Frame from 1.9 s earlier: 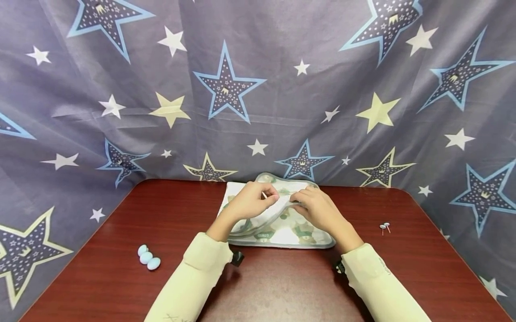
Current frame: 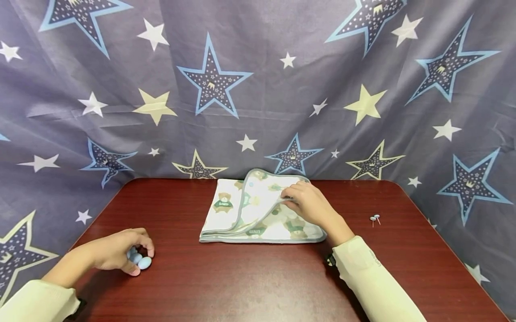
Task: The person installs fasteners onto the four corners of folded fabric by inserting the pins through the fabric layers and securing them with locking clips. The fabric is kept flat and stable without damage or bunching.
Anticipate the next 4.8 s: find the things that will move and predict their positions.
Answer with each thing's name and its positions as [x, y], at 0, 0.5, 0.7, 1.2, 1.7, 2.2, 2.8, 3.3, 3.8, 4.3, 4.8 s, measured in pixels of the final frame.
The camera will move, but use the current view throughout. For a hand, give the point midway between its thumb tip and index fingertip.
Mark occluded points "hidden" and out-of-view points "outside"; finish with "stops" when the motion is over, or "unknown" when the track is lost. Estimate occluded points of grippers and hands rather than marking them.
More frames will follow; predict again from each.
light blue round locking clip: [144, 263] [160, 245] [166, 239] [174, 234] [181, 225] [202, 200] [237, 187] [256, 186] [270, 189] [275, 191] [276, 190]
left hand: [141, 264] [159, 248] [164, 241] [171, 234] [179, 224] [199, 200] [232, 186] [251, 185] [264, 189] [268, 190] [268, 190]

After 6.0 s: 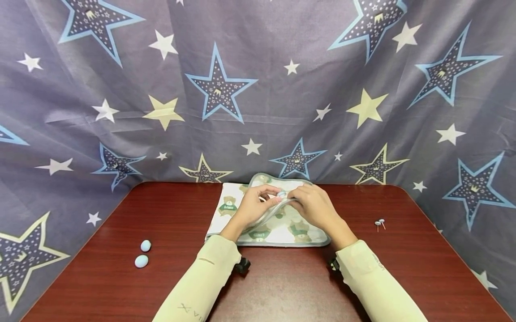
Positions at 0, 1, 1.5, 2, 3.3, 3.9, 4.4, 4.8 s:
fastener pin with light blue head: [377, 224] [377, 224] hidden hidden hidden hidden hidden [351, 209]
left hand: [274, 195] [276, 207] [246, 186] [245, 195] [278, 240] stops
right hand: [281, 201] [287, 203] [304, 194] [313, 192] [348, 217] [366, 221] [358, 220] [346, 212]

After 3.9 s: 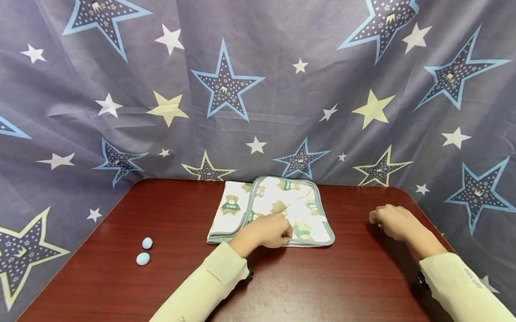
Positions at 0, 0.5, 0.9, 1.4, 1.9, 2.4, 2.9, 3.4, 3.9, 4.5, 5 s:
folded bear-print fabric: [272, 210] [272, 208] [272, 208] [271, 205] [274, 226] [275, 221] stops
fastener pin with light blue head: hidden hidden [356, 210] [339, 209] [323, 202] hidden hidden hidden hidden hidden hidden
left hand: [280, 240] [281, 235] [281, 237] [281, 229] [283, 216] [277, 201] [271, 194] [270, 190] [275, 195] [276, 196] [278, 199]
right hand: [370, 223] [362, 221] [350, 213] [329, 210] [313, 202] [298, 197] [284, 201] [281, 200] [281, 198] [282, 191] [283, 192]

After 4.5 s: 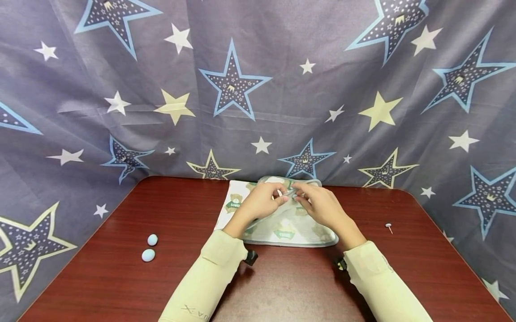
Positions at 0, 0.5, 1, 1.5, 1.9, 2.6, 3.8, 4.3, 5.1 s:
light blue round locking clip: [152, 240] [152, 240] [152, 240] [152, 240] [152, 240] [152, 240] hidden [158, 233] [178, 212]
left hand: [281, 196] [283, 199] [284, 201] [283, 202] [282, 201] [241, 212] [157, 236] [155, 234] [177, 210]
right hand: [287, 192] [288, 192] [290, 196] [289, 197] [290, 198] [289, 201] stops

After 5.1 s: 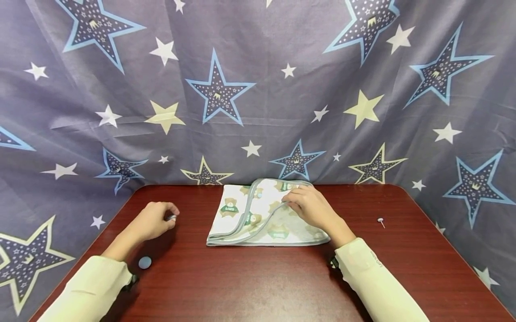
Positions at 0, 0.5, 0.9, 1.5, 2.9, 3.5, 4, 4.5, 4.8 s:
light blue round locking clip: [172, 218] [214, 198] [240, 191] [263, 189] [278, 193] [278, 194] [279, 196] stops
left hand: [171, 217] [211, 198] [238, 190] [259, 188] [272, 192] [272, 194] [273, 195] [270, 198] [273, 208]

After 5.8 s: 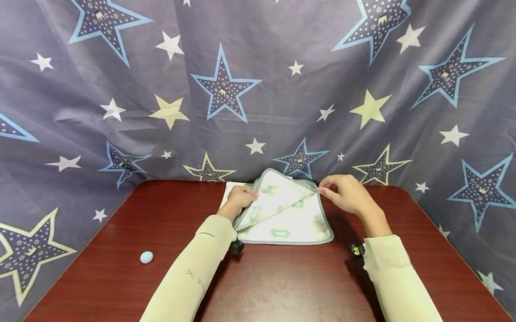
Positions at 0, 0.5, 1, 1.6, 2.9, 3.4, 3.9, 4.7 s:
folded bear-print fabric: [274, 213] [273, 211] [274, 212] [272, 206] [271, 209] [271, 205] [271, 200] [275, 196]
fastener pin with light blue head: hidden hidden hidden hidden hidden hidden [366, 214] [328, 208]
left hand: [251, 194] [247, 196] [260, 209] [277, 238] [277, 238] [280, 233] [278, 225] [275, 211]
right hand: [311, 189] [325, 191] [338, 206] [361, 219] [373, 219] [373, 221] [358, 214] [319, 213]

